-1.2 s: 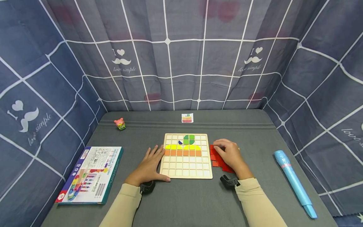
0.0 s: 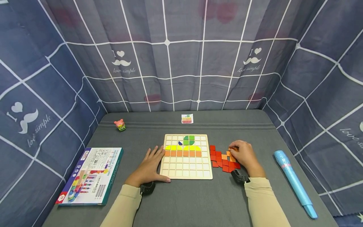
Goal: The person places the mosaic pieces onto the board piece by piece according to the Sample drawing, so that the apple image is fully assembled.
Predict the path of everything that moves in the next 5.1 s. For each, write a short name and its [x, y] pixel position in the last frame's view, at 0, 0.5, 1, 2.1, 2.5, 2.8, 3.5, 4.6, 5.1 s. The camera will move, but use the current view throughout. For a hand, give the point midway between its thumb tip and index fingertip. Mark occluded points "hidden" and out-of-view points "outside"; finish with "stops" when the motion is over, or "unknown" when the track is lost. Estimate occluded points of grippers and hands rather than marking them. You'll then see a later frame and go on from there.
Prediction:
orange square mosaic tile: [231, 149] [230, 149] [228, 147] [166, 158] stops
orange square mosaic tile: [229, 153] [229, 153] [229, 153] [229, 153] [229, 153] [229, 153] [228, 153] [220, 150] [192, 155]
right hand: [230, 149] [231, 149] [227, 147] [163, 163] [164, 165] [178, 158] [227, 152] [219, 151] [191, 156]

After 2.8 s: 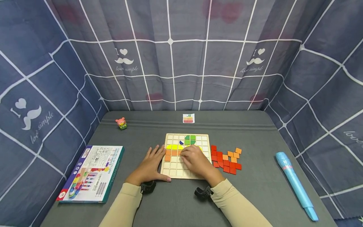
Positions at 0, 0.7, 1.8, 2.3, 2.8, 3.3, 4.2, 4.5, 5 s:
orange square mosaic tile: [230, 154] [230, 154] [221, 150] [193, 154] [175, 159] stops
right hand: [180, 158] [229, 152] [220, 151] [192, 155] [174, 162] [171, 163] [200, 156] [220, 154] [226, 158]

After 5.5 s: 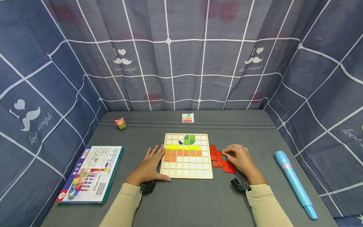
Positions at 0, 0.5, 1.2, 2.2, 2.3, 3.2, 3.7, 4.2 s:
orange square mosaic tile: [225, 152] [220, 150] [199, 154] [180, 159] stops
right hand: [225, 155] [220, 153] [199, 156] [178, 163] [178, 163] [207, 150] [233, 149] [236, 150]

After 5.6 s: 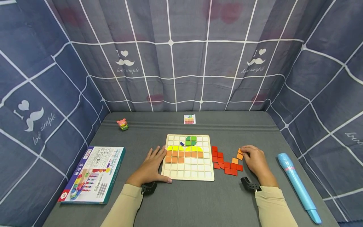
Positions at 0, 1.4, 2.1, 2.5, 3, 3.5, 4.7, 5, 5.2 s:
orange square mosaic tile: [240, 151] [211, 152] [188, 160] stops
orange square mosaic tile: [240, 156] [240, 156] [240, 156] [240, 156] [240, 157] [239, 157] [235, 155] [227, 154] [221, 153]
right hand: [243, 152] [211, 154] [186, 164] [193, 161] [229, 153] [237, 159] [235, 156] [227, 155] [221, 155]

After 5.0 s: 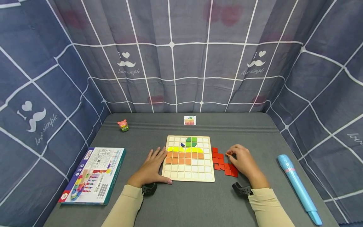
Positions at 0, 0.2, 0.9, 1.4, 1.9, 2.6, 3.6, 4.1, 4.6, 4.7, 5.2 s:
orange square mosaic tile: [227, 154] [221, 154] [199, 160] [194, 162] stops
orange square mosaic tile: [235, 162] [235, 162] [235, 162] [235, 162] [235, 162] [235, 162] [234, 158] [223, 156] [205, 159] [203, 161] [201, 162]
right hand: [228, 156] [221, 156] [198, 163] [192, 165] [200, 159] [234, 161] [233, 160] [222, 158] [204, 162] [202, 163] [199, 166]

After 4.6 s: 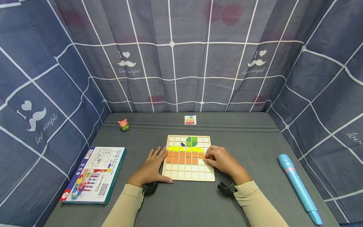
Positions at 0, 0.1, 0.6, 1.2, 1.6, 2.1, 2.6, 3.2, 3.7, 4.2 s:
red square mosaic tile: [215, 149] [215, 149] [215, 149] [215, 149] [215, 149] [215, 149] [216, 147] [195, 154] [168, 167] [167, 166]
right hand: [204, 162] [202, 163] [199, 165] [204, 160] [216, 152] [216, 151] [216, 149] [194, 156] [166, 171] [166, 171]

